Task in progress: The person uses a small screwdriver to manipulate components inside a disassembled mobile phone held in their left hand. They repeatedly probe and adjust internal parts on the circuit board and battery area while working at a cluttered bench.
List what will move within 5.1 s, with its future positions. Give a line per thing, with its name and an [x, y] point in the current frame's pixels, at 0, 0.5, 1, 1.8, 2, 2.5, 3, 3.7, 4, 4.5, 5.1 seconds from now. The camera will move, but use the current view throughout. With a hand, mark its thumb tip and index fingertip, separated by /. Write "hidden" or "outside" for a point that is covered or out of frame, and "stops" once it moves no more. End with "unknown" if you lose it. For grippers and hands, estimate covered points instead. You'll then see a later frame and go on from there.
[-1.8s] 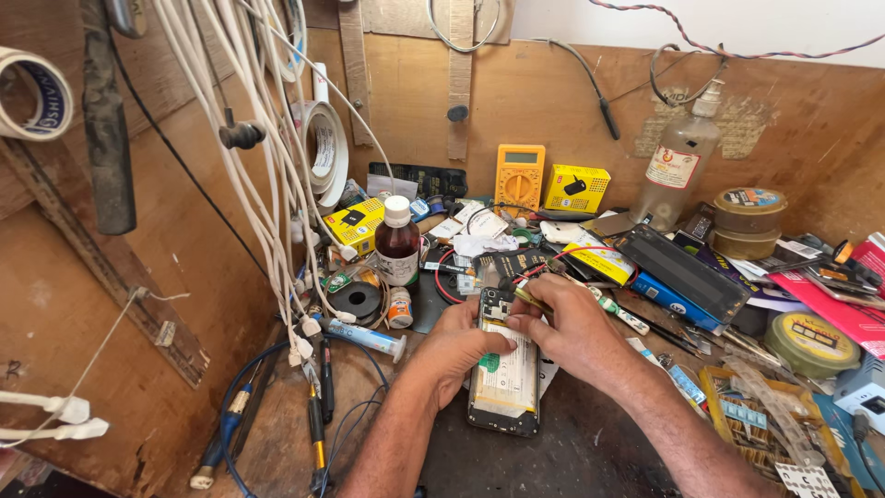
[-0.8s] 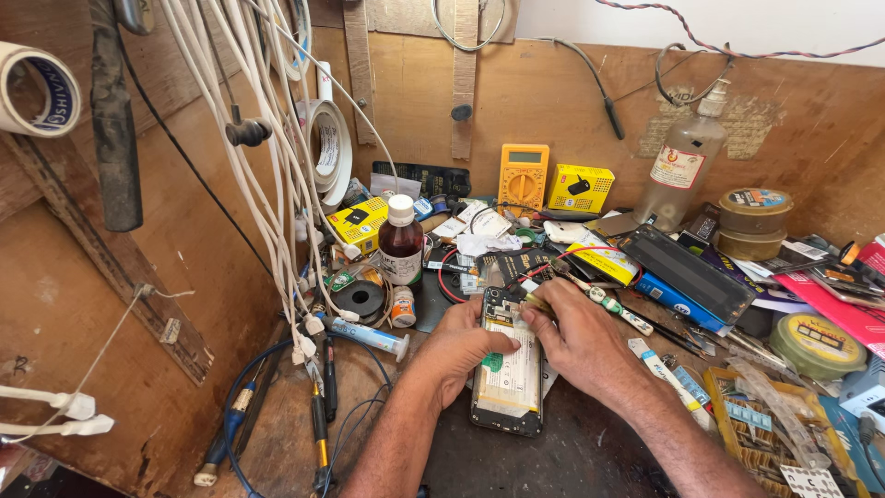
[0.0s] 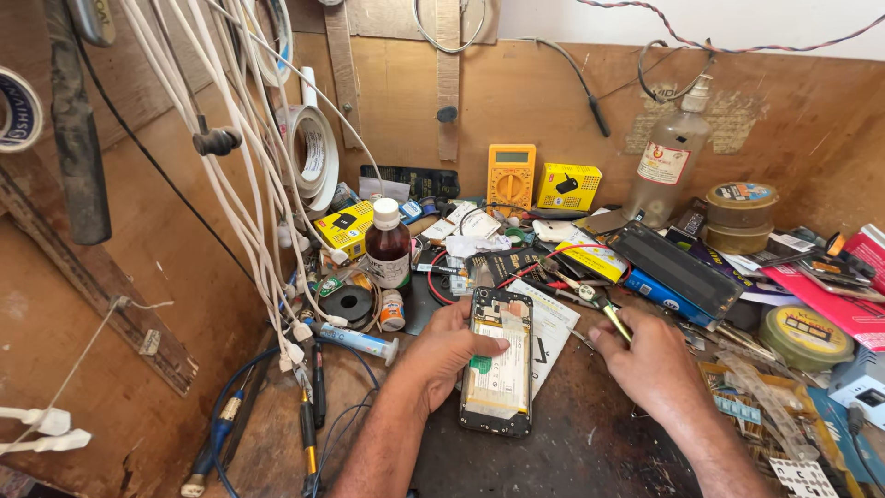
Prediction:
opened mobile phone with exposed battery: [498, 364] [500, 365] [501, 364] [507, 348] [512, 345] stops
small yellow-green screwdriver: [617, 324] [587, 297] [600, 309] [609, 300] [606, 301] [601, 299] [591, 299] [574, 303] [580, 295] stops
left hand: [504, 347]/[510, 310] [508, 347]/[511, 312] [511, 348]/[517, 312] [532, 378]/[495, 298] [533, 374]/[496, 292] [528, 370]/[494, 296] [528, 369]/[494, 297] [530, 371]/[493, 303] [528, 371]/[496, 303] [534, 369]/[494, 302] [529, 370]/[488, 300]
right hand: [596, 334]/[609, 334] [575, 301]/[557, 319] [607, 287]/[589, 286] [610, 298]/[630, 280] [599, 301]/[641, 262] [593, 303]/[634, 257] [581, 304]/[621, 254] [561, 308]/[585, 257] [570, 294]/[597, 248] [588, 285]/[607, 241] [582, 273]/[595, 237]

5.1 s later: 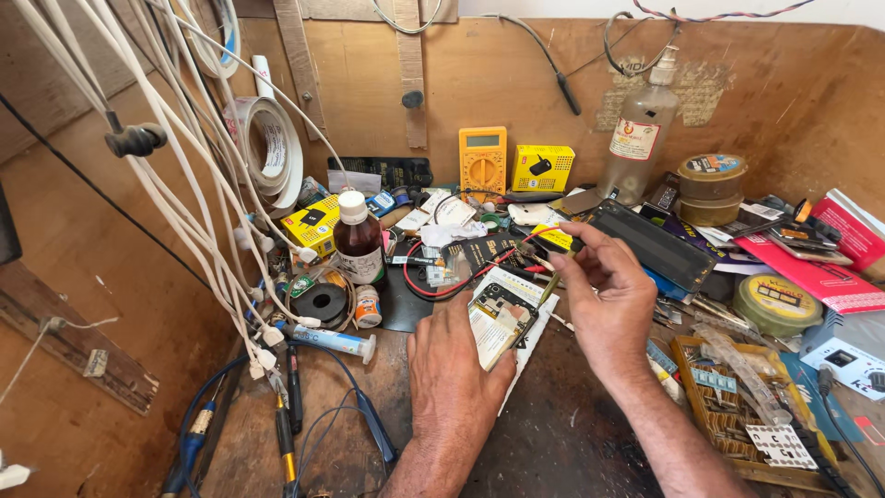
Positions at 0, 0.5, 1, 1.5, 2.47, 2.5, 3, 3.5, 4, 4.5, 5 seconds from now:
opened mobile phone with exposed battery: [492, 333] [492, 335] [494, 337] [456, 358] [493, 334] stops
small yellow-green screwdriver: [555, 278] [550, 273] [581, 276] [603, 287] [589, 283] [586, 283] [558, 266] [542, 264] [529, 261] [534, 266] [530, 258]
left hand: [508, 359]/[463, 291] [507, 363]/[465, 293] [509, 362]/[467, 302] [565, 348]/[545, 327] [513, 357]/[465, 291] [510, 357]/[463, 293] [503, 362]/[460, 291] [502, 363]/[459, 293] stops
right hand: [555, 257]/[566, 221] [542, 273]/[563, 217] [582, 278]/[614, 220] [602, 286]/[638, 234] [590, 283]/[624, 232] [585, 282]/[618, 232] [557, 265]/[584, 216] [541, 263]/[563, 217] [512, 273]/[532, 219] [528, 255]/[539, 216] [532, 249]/[537, 209]

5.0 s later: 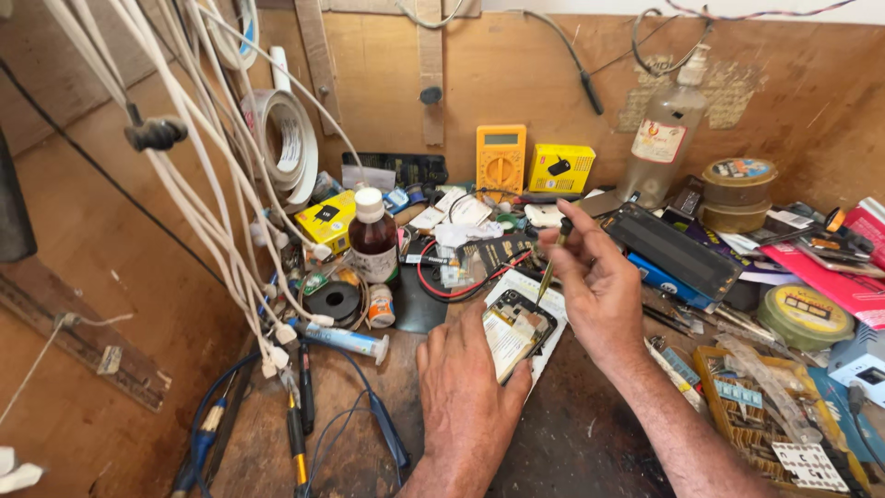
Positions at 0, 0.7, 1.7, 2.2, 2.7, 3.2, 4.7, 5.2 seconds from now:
small yellow-green screwdriver: [552, 261] [554, 264] [559, 263] [559, 268] [573, 260] [568, 263] [534, 256] [542, 261]
right hand: [554, 252]/[561, 211] [552, 258]/[564, 217] [556, 255]/[569, 213] [553, 257]/[569, 219] [571, 259]/[599, 203] [564, 263]/[592, 210] [520, 264]/[536, 213] [538, 247]/[545, 208]

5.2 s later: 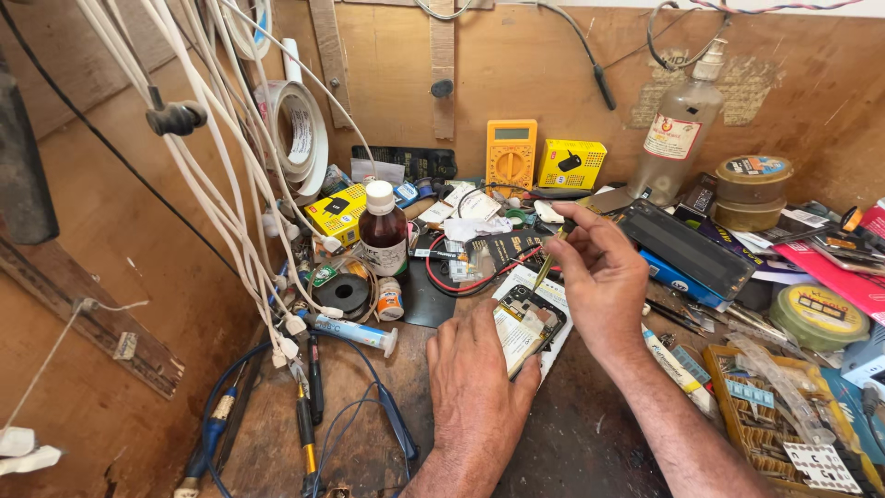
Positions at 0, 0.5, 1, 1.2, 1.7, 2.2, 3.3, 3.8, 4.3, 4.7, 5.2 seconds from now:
opened mobile phone with exposed battery: [519, 335] [518, 334] [516, 333] [516, 334] [530, 331] [471, 355] [517, 332] stops
small yellow-green screwdriver: [552, 256] [549, 250] [552, 251] [557, 248] [594, 271] [634, 269] [603, 270] [605, 274] [599, 270] [584, 263] [575, 264]
left hand: [535, 365]/[492, 302] [533, 365]/[490, 302] [533, 364]/[489, 302] [533, 364]/[489, 302] [552, 345]/[519, 303] [576, 331]/[563, 323] [534, 358]/[489, 282] [532, 361]/[497, 281] [533, 363]/[497, 284] stops
right hand: [547, 242]/[556, 203] [544, 246]/[560, 201] [547, 251]/[567, 194] [552, 249]/[576, 196] [602, 260]/[633, 208] [637, 261]/[674, 219] [600, 267]/[637, 218] [605, 271]/[643, 226] [602, 261]/[640, 218] [584, 259]/[617, 215] [563, 263]/[590, 220]

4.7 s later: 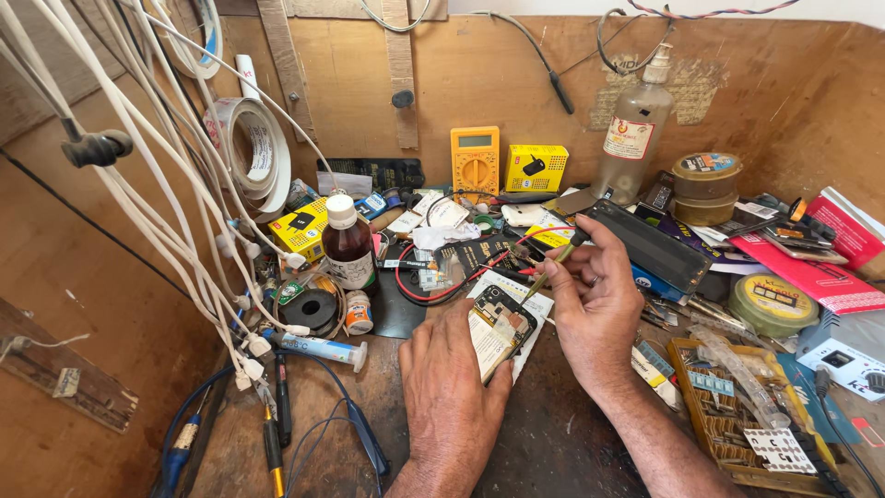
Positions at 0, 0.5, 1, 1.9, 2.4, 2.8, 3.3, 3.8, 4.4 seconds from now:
small yellow-green screwdriver: [550, 268] [541, 269] [541, 265] [533, 259] [526, 261] [515, 260] stops
right hand: [550, 265]/[579, 220] [530, 270]/[554, 226] [545, 263]/[558, 211] [529, 257]/[556, 210] [520, 257]/[543, 212] [505, 264]/[521, 208] [521, 257]/[538, 209] [501, 265]/[519, 209] [506, 269]/[525, 207]

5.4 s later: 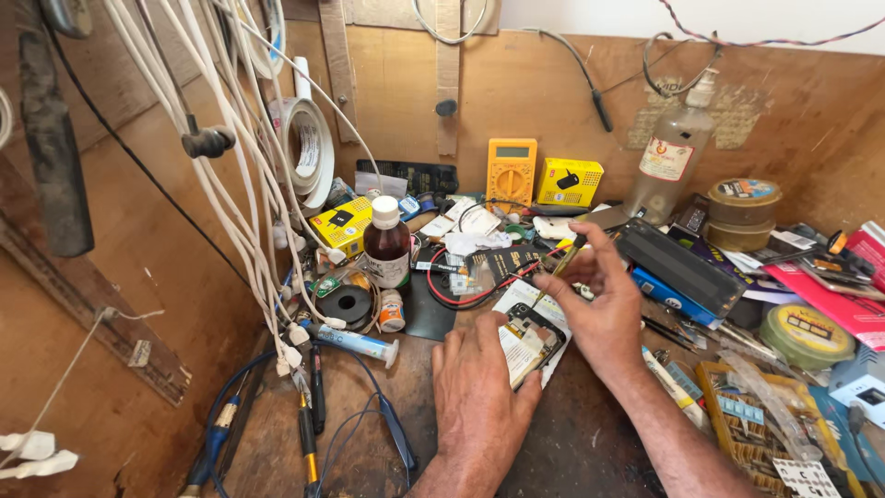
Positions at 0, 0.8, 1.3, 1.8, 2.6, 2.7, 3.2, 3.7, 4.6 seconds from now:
opened mobile phone with exposed battery: [520, 350] [518, 351] [520, 351] [520, 350] [519, 350] [519, 350] [520, 351] [533, 349] [468, 366]
small yellow-green screwdriver: [556, 271] [556, 270] [560, 272] [555, 268] [554, 268] [556, 268] [566, 269] [598, 291] [653, 292]
left hand: [534, 378]/[501, 317] [534, 381]/[500, 319] [536, 381]/[501, 320] [535, 381]/[501, 314] [533, 381]/[500, 315] [535, 381]/[501, 315] [534, 379]/[499, 321] [552, 365]/[531, 321] [542, 355]/[559, 315]
right hand: [541, 282]/[571, 224] [551, 259]/[567, 223] [565, 259]/[573, 219] [548, 262]/[565, 221] [547, 264]/[566, 216] [555, 263]/[575, 211] [561, 273]/[596, 213] [596, 289]/[639, 230] [648, 290]/[703, 251]

